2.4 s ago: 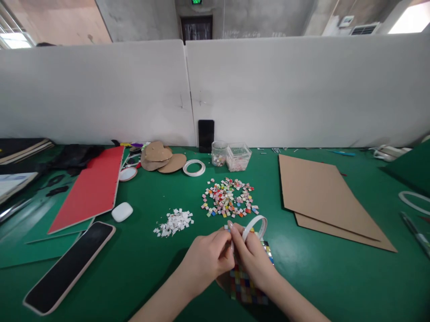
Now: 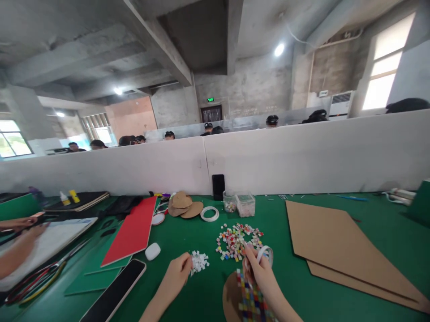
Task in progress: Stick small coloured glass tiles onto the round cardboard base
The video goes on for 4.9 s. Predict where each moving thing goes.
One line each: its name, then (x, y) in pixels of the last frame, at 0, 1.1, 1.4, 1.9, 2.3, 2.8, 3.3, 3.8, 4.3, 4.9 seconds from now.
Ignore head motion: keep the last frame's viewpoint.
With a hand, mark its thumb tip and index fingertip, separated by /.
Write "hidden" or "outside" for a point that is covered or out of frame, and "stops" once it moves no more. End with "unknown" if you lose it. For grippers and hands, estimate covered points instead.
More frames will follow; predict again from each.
white double-sided tape roll: (265, 258) (263, 262) (262, 259) (278, 260) (280, 261) (279, 261) (278, 260) (277, 259) (276, 258) (280, 251)
small glass tile: (245, 245) (242, 257) (241, 259) hidden hidden hidden hidden hidden hidden hidden
left hand: (195, 255)/(189, 271) (242, 257)/(239, 271) (240, 258)/(235, 273) (238, 275)/(236, 290) (239, 275)/(238, 289) (236, 280)/(239, 287) (240, 281)/(241, 289) (235, 274)/(232, 288) (233, 278)/(233, 289) (249, 249)/(248, 249)
right hand: (244, 246)/(247, 267) (249, 254)/(246, 272) (248, 251)/(246, 280) (261, 247)/(261, 269) (262, 248)/(261, 270) (259, 248)/(261, 270) (258, 248)/(260, 270) (258, 247)/(261, 270) (257, 247)/(259, 269) (264, 240)/(266, 254)

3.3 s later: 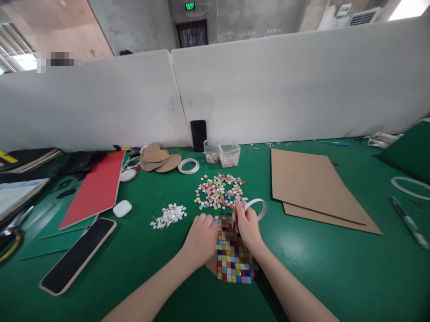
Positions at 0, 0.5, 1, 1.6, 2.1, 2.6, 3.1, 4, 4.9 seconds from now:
white double-sided tape roll: (256, 209) (255, 208) (254, 208) (260, 201) (253, 201) (255, 199) (268, 193) (249, 199) (270, 194)
left hand: (216, 228)/(216, 233) (211, 223)/(208, 234) (209, 225)/(208, 233) (226, 200)/(226, 199) (219, 198)/(216, 199) (205, 190)/(200, 182) (199, 191)/(200, 188) (212, 198)/(213, 199) (207, 206)/(203, 203)
right hand: (237, 200)/(236, 219) (236, 199)/(237, 218) (235, 199)/(235, 218) (244, 192)/(244, 204) (232, 202)/(235, 186) (238, 198)/(240, 184) (247, 190)/(249, 183) (234, 200)/(229, 191) (251, 189)/(250, 187)

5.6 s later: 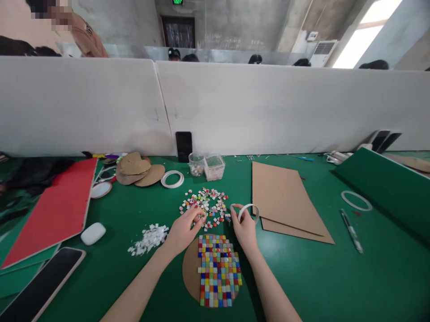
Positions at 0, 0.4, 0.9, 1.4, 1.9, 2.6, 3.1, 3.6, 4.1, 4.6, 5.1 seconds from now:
left hand: (204, 219)/(206, 220) (195, 223)/(185, 231) (197, 228)/(186, 230) (192, 227)/(185, 228) (180, 218)/(183, 214) (184, 219)/(185, 214) (183, 219)/(184, 215) (179, 215)/(180, 210) (197, 228)/(199, 220) (202, 227)/(203, 218) (201, 224)/(202, 223)

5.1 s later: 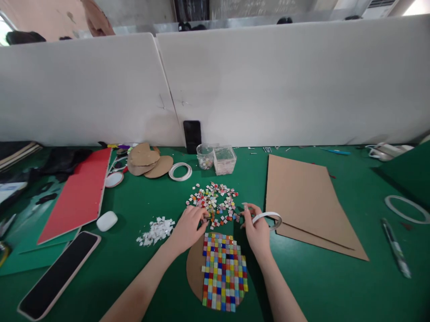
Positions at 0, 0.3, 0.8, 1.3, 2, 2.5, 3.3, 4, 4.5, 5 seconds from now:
white double-sided tape roll: (267, 221) (266, 221) (267, 221) (265, 221) (264, 220) (264, 221) (269, 224) (230, 224) (224, 225) (202, 245)
small yellow glass tile: hidden hidden hidden hidden hidden hidden (199, 211) (203, 217) (199, 223) (183, 222)
left hand: (207, 222)/(208, 220) (203, 219)/(207, 215) (204, 222)/(207, 218) (209, 226)/(203, 224) (213, 225)/(207, 221) (210, 226)/(207, 221) (199, 212)/(197, 231) (199, 223)/(205, 235) (204, 222)/(194, 239) (184, 221)/(189, 231)
right hand: (246, 210)/(245, 207) (246, 210)/(244, 207) (245, 209)/(244, 206) (245, 209)/(244, 206) (244, 209)/(242, 207) (243, 210)/(242, 207) (249, 212)/(247, 208) (208, 220)/(204, 219) (206, 222)/(204, 227) (184, 247)/(195, 261)

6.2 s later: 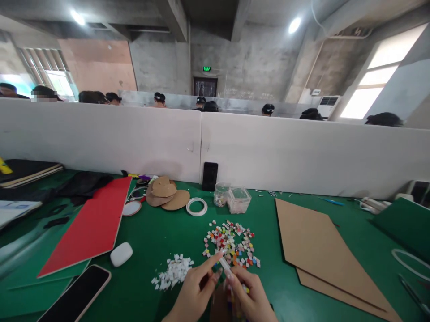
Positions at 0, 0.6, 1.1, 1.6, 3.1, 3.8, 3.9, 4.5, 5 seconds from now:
white double-sided tape roll: (226, 267) (227, 265) (230, 271) (218, 277) stops
left hand: (218, 273)/(222, 255) (219, 268)/(212, 239) (220, 277)/(222, 256) (207, 254)/(204, 263) (211, 260)/(210, 271) (212, 262)/(209, 272) (212, 262)/(209, 272) (212, 259)/(210, 272) (209, 257)/(211, 271)
right hand: (227, 273)/(224, 291) (229, 275)/(221, 280) (228, 273)/(224, 284) (221, 288)/(224, 310) (219, 289)/(225, 314) (218, 289)/(222, 313) stops

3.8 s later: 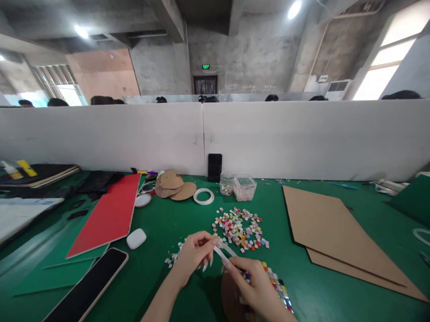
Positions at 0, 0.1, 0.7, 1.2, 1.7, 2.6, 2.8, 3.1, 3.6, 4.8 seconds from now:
white double-sided tape roll: (225, 254) (225, 254) (225, 254) (224, 254) (225, 257) (282, 226) (279, 257) (265, 268) (263, 274) (268, 265)
left hand: (219, 238)/(217, 249) (219, 238)/(217, 249) (219, 236)/(218, 250) (216, 234)/(218, 248) (219, 241)/(218, 229) (202, 231)/(200, 209) (277, 291)/(255, 235) (281, 298)/(259, 248) (272, 294)/(245, 241) (260, 284)/(262, 294)
right hand: (226, 263)/(231, 285) (226, 263)/(232, 285) (226, 263)/(231, 283) (226, 262)/(230, 283) (222, 268)/(231, 290) (303, 221)/(292, 230) (287, 252)/(290, 271) (262, 270)/(264, 289) (264, 277)/(267, 298) (263, 264)/(267, 283)

